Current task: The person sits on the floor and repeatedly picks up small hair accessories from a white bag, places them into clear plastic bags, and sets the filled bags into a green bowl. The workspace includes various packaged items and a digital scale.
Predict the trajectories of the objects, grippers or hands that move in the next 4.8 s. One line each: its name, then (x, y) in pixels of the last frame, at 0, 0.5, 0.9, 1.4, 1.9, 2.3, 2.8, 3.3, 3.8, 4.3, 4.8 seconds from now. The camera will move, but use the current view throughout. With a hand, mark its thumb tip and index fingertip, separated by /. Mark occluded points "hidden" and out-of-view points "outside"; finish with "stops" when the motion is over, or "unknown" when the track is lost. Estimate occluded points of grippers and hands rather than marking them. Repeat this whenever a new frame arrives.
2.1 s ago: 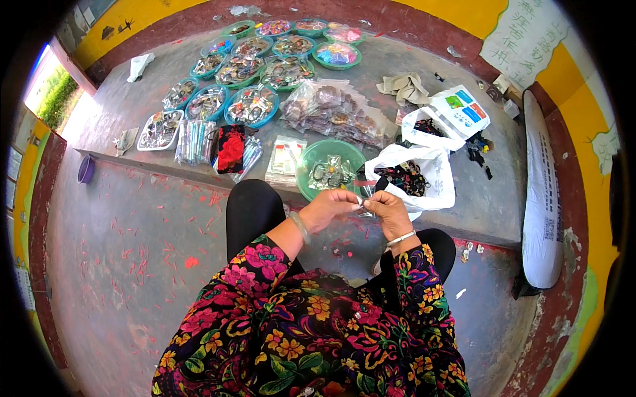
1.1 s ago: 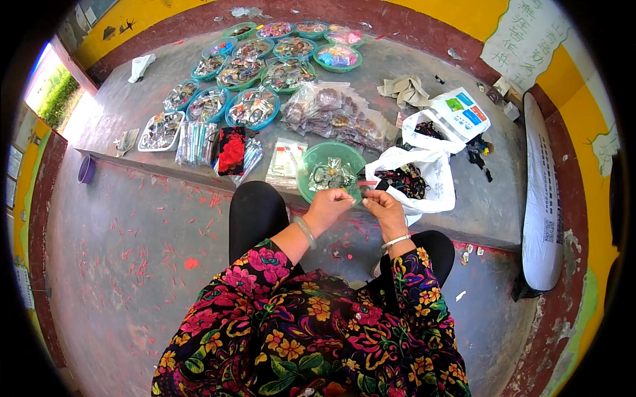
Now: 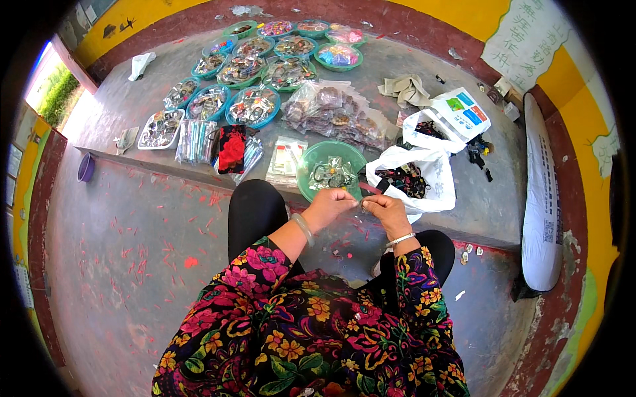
small clear zip bag with red strip: (365, 193) (363, 192) (362, 196) (355, 207) (352, 211) (354, 216) (353, 204) (361, 205) (361, 207) (360, 205) (361, 200)
right hand: (366, 204)/(364, 202) (366, 204)/(364, 203) (361, 208)/(363, 208) (362, 210)/(365, 202) (359, 214)/(361, 207) (356, 218)/(362, 222) (358, 214)/(359, 213) (412, 181)/(406, 179) (403, 189)/(404, 186) (412, 172)/(414, 174) (430, 157)/(429, 160)

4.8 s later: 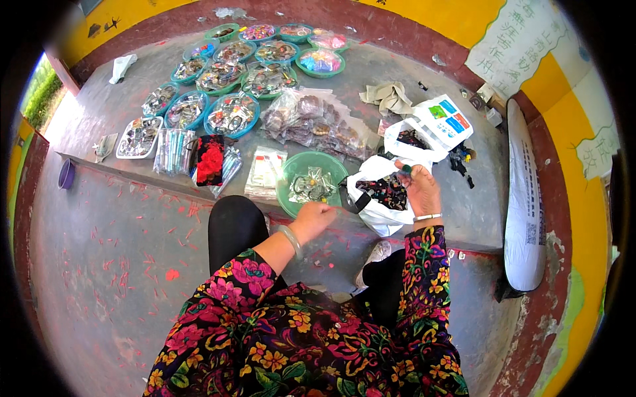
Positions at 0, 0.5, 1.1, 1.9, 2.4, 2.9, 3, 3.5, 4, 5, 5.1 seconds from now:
black hair tie with green bead: (405, 171) (357, 213) (342, 215) (345, 214) (343, 216) (341, 220) (340, 220) (348, 205) (342, 201) (346, 208) (346, 209)
left hand: (335, 213)/(335, 213) (336, 213)/(336, 214) (335, 215)/(332, 218) (337, 216)/(335, 220) (340, 223)/(345, 219) (341, 227)/(344, 221) (340, 227)/(344, 222) (337, 211)/(342, 205) (340, 212)/(344, 203) (343, 221)/(344, 211) (342, 222)/(344, 213)
right hand: (414, 171)/(413, 173) (354, 215)/(355, 211) (349, 213)/(346, 212) (346, 215)/(344, 207) (348, 214)/(346, 211) (348, 215)/(337, 202) (346, 217)/(334, 203) (360, 200)/(360, 181) (351, 205)/(350, 202) (342, 219)/(344, 213) (340, 223)/(342, 217)

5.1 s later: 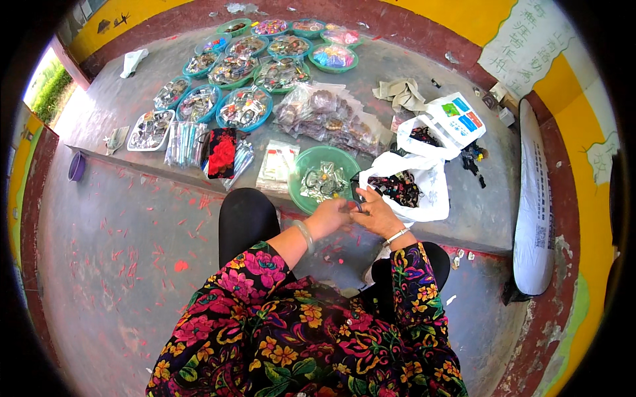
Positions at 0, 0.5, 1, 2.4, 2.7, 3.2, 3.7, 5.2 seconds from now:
black hair tie with green bead: (358, 204) (360, 207) (356, 215) (362, 213) (360, 217) (354, 206) stops
left hand: (353, 217)/(355, 208) (354, 218)/(357, 210) (354, 222)/(356, 216) (355, 220)/(359, 212) (356, 224)/(361, 216) (353, 209)/(359, 203) (350, 201)/(358, 203) (350, 200)/(360, 200)
right hand: (352, 219)/(354, 212) (352, 219)/(357, 215) (356, 207)/(360, 199) (353, 229)/(353, 224) (352, 235)/(353, 229) (367, 202)/(366, 196) (363, 201)/(365, 195) (356, 199)/(355, 199)

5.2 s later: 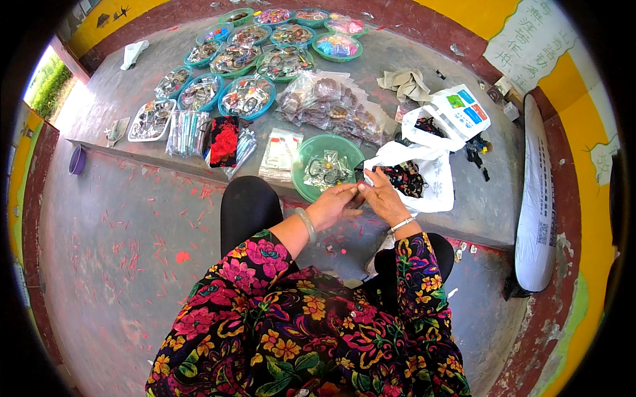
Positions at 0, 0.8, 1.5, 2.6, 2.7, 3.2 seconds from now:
left hand: (355, 189)/(364, 189) (350, 184)/(356, 179) (349, 184)/(354, 183) (349, 183)/(355, 181) (348, 183)/(355, 180) (348, 180)/(357, 176)
right hand: (361, 188)/(359, 188) (369, 180)/(368, 175) (363, 184)/(363, 185) stops

